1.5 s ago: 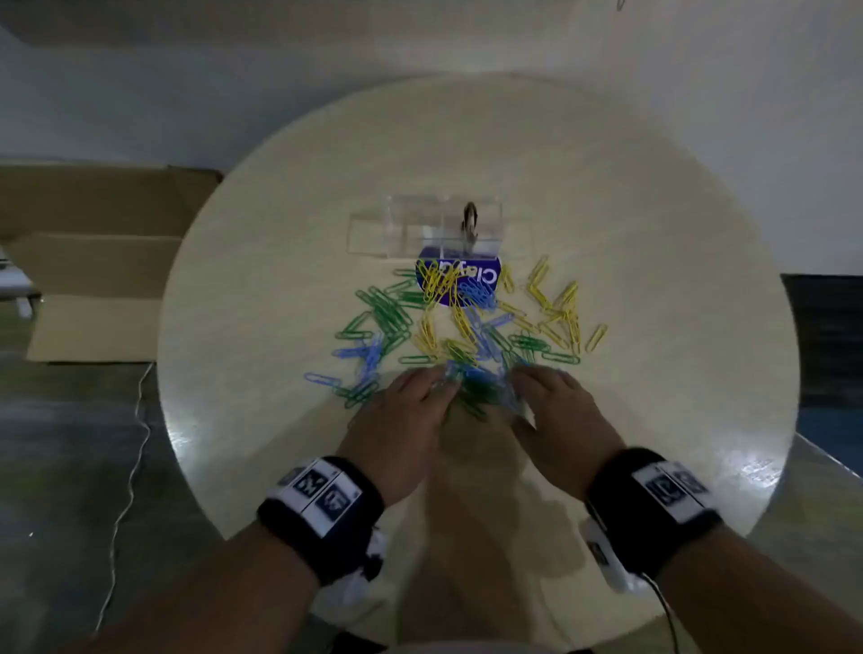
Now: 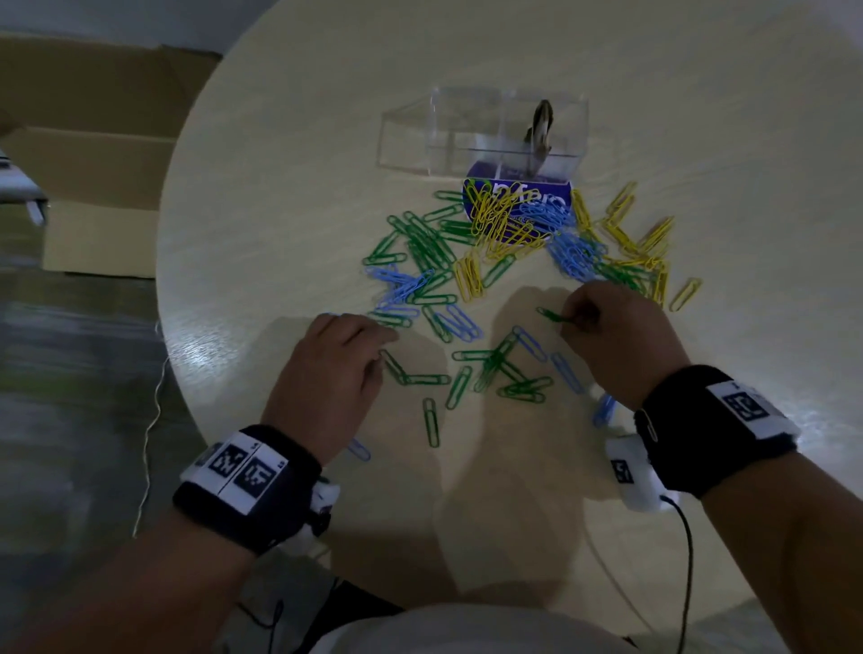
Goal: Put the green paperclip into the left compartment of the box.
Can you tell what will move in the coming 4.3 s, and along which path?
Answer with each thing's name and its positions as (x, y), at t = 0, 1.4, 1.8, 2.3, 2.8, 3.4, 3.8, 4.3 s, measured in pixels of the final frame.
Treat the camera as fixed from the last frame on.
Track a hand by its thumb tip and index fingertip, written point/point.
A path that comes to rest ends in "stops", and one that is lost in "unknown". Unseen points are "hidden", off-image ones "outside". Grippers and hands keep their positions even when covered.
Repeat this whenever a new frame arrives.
bunch of green paperclips: (523, 388) (496, 385) (514, 383) (521, 85) hidden hidden hidden hidden
green paperclip: (426, 380) (431, 385) (427, 368) (438, 89) hidden hidden hidden hidden
green paperclip: hidden hidden hidden hidden hidden (389, 230) (399, 255) (399, 223)
green paperclip: hidden hidden hidden hidden hidden (457, 226) (457, 226) (469, 242)
left hand: (372, 363)/(391, 341) (412, 388)/(415, 383) (419, 378)/(418, 371) (436, 102)/(435, 101) (427, 275)/(438, 244) (358, 261)/(384, 241) (368, 263)/(390, 252) (389, 234)/(403, 218)
right hand: (566, 332)/(566, 322) (516, 406)/(513, 390) (525, 396)/(520, 387) (516, 84)/(533, 75) (491, 236)/(484, 206) (508, 260)/(487, 232) (548, 261)/(528, 232) (499, 248)/(482, 248)

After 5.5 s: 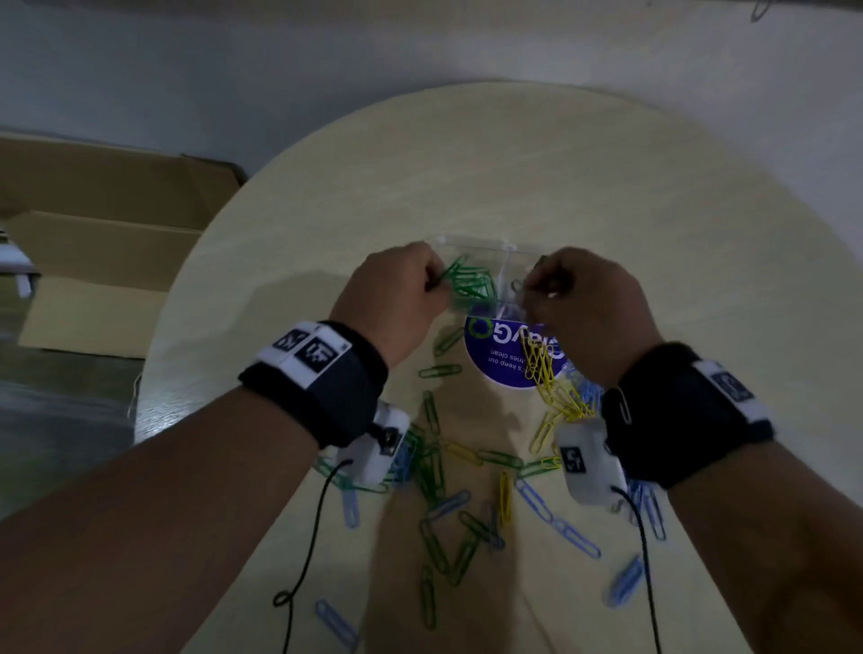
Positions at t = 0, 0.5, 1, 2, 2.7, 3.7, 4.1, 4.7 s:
green paperclip: hidden hidden (319, 427) (386, 397) hidden hidden hidden hidden
green paperclip: (449, 341) (449, 341) (465, 370) (476, 392) (494, 384) hidden hidden hidden
left hand: (448, 282)/(441, 280) (356, 436)/(375, 424) (313, 454)/(317, 440) (384, 408)/(386, 397) (376, 427)/(371, 418) (402, 405)/(415, 396) (368, 593)/(383, 526) (393, 511)/(404, 458)
right hand: (525, 298)/(530, 293) (476, 364)/(452, 344) (463, 391)/(465, 357) (489, 407)/(479, 393) (509, 403)/(503, 396) (501, 422)/(490, 408) outside/(468, 552) (456, 498)/(447, 430)

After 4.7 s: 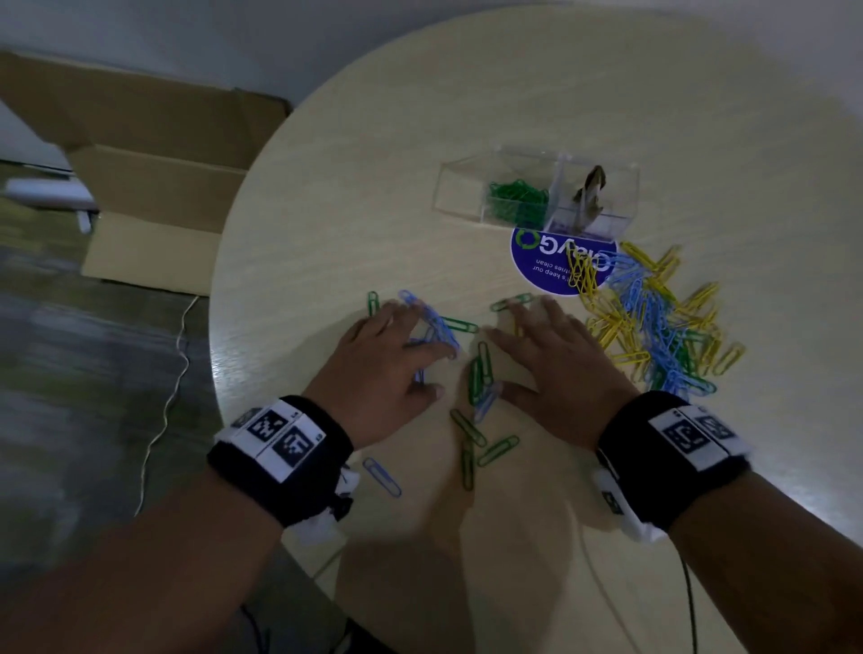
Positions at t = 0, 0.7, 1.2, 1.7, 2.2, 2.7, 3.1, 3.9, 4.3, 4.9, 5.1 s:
green paperclip: (458, 325) (458, 325) (458, 325) (452, 310) (452, 322) (482, 153) hidden hidden hidden hidden hidden
bunch of green paperclips: (479, 375) (479, 375) (479, 375) (479, 375) (470, 372) (548, 218) hidden hidden hidden hidden hidden
left hand: (439, 388)/(450, 347) (353, 326)/(381, 317) (424, 335)/(418, 335) (434, 317)/(434, 314) (439, 332)/(437, 329) (472, 202)/(469, 199) (500, 157)/(498, 152) (441, 427)/(450, 404) (396, 509)/(402, 499) (341, 389)/(362, 366) (353, 403)/(366, 390)
right hand: (496, 384)/(491, 326) (534, 324)/(520, 307) (500, 353)/(494, 343) (512, 348)/(508, 340) (482, 375)/(482, 365) (549, 237)/(553, 221) (568, 158)/(561, 162) (542, 424)/(547, 367) (561, 562)/(561, 478) (548, 381)/(528, 359) (549, 371)/(538, 345)

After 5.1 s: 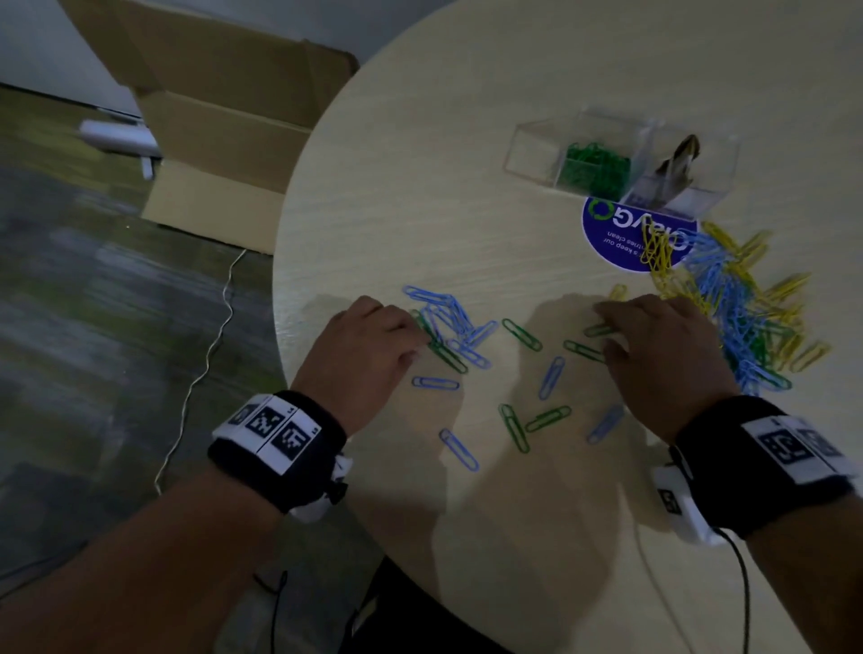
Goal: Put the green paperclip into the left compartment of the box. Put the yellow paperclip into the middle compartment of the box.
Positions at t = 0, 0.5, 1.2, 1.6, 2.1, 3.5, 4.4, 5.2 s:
green paperclip: (449, 357) (422, 365) (531, 341) (527, 334) (516, 345) hidden hidden hidden
green paperclip: (601, 329) (599, 341) (591, 382) hidden hidden hidden hidden hidden
green paperclip: (547, 418) (547, 418) (547, 418) (554, 421) (517, 423) hidden hidden hidden
left hand: (410, 353)/(422, 343) (389, 379)/(399, 364) (523, 331)/(526, 328) (505, 341)/(510, 328) (497, 343)/(507, 335) (616, 329)/(654, 315) (600, 353)/(633, 297) (623, 369)/(636, 357)
right hand: (614, 345)/(603, 319) (607, 349)/(610, 346) (607, 396)/(600, 385) (572, 427)/(572, 423) (519, 434)/(522, 416) (690, 348)/(702, 322) (643, 426)/(669, 340) (754, 402)/(761, 391)

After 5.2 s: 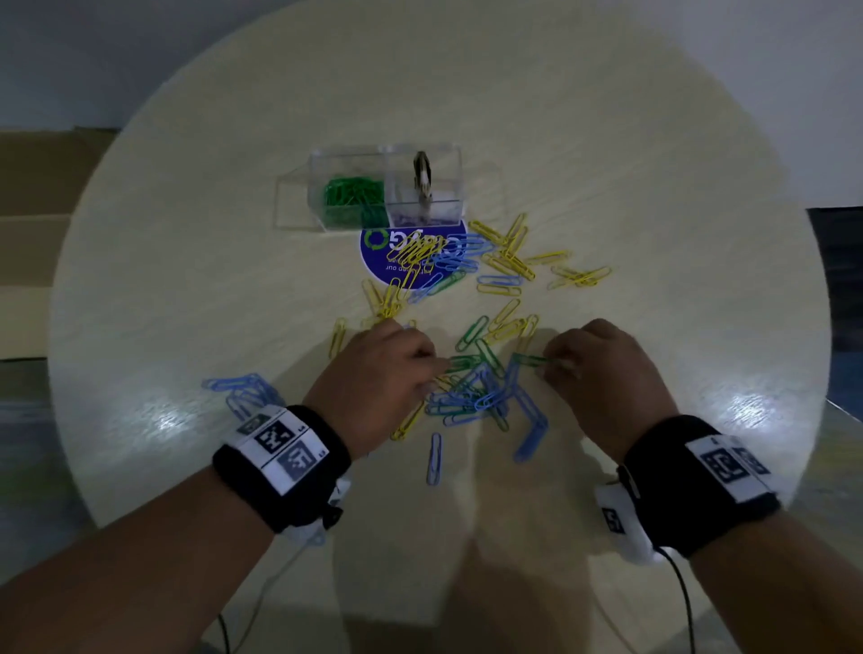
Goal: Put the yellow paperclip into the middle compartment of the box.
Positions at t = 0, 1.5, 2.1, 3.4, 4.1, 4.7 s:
bunch of green paperclips: (461, 363) (436, 354) (440, 356) (420, 316) (409, 424) (407, 387)
bunch of green paperclips: (533, 361) (534, 354) (515, 330) (458, 311) (463, 346) (486, 331)
left hand: (431, 388)/(441, 371) (421, 396)/(433, 386) (426, 368)/(422, 361) (404, 333)/(418, 310) (379, 444)/(404, 423) (387, 400)/(390, 387)
right hand: (547, 376)/(548, 365) (551, 369)/(510, 328) (530, 339)/(522, 329) (467, 318)/(468, 315) (472, 358)/(469, 347) (490, 344)/(482, 334)

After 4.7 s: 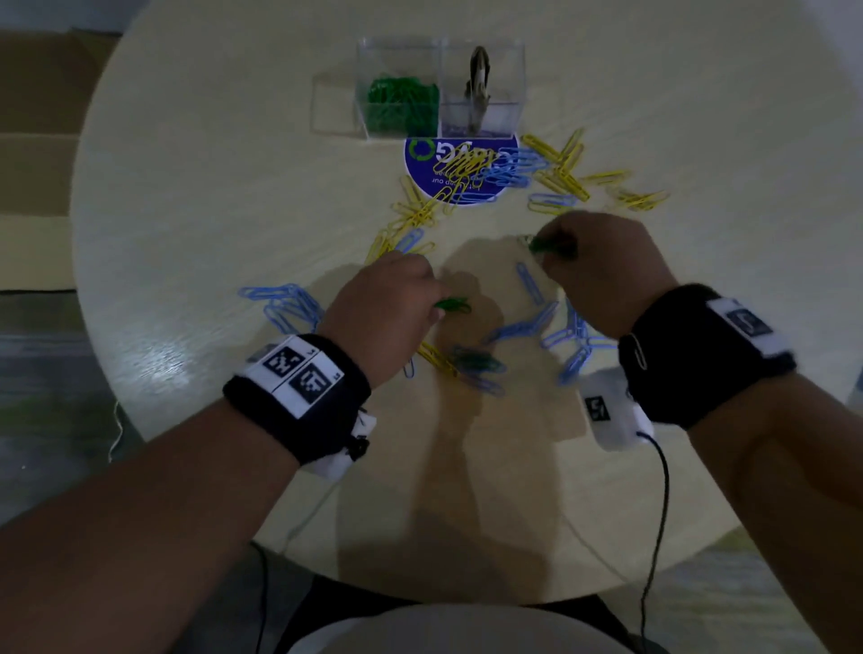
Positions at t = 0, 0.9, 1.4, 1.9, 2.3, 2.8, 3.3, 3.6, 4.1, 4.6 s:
bunch of green paperclips: (453, 305) (435, 374) (390, 293) (348, 9) hidden hidden hidden hidden hidden hidden
bunch of green paperclips: (542, 245) (557, 275) (538, 251) (458, 44) hidden hidden hidden hidden hidden hidden
green paperclip: (475, 361) (475, 361) (475, 361) (475, 361) (475, 361) (475, 361) (454, 325) (437, 316) (442, 322) (434, 338)
left hand: (432, 316)/(435, 304) (412, 381)/(412, 384) (386, 291)/(392, 293) (349, 21)/(356, 19) (339, 83)/(344, 57) (395, 412)/(405, 386) (420, 347)/(441, 325) (411, 326)/(418, 317) (420, 324)/(432, 308) (414, 369)/(410, 359)
right hand: (546, 259)/(536, 250) (558, 290)/(552, 289) (536, 253)/(535, 253) (454, 62)/(458, 63) (473, 95)/(468, 83) (501, 429)/(507, 350) (541, 403)/(545, 343) (547, 398)/(555, 339) (551, 399)/(546, 341) (494, 373)/(521, 295)

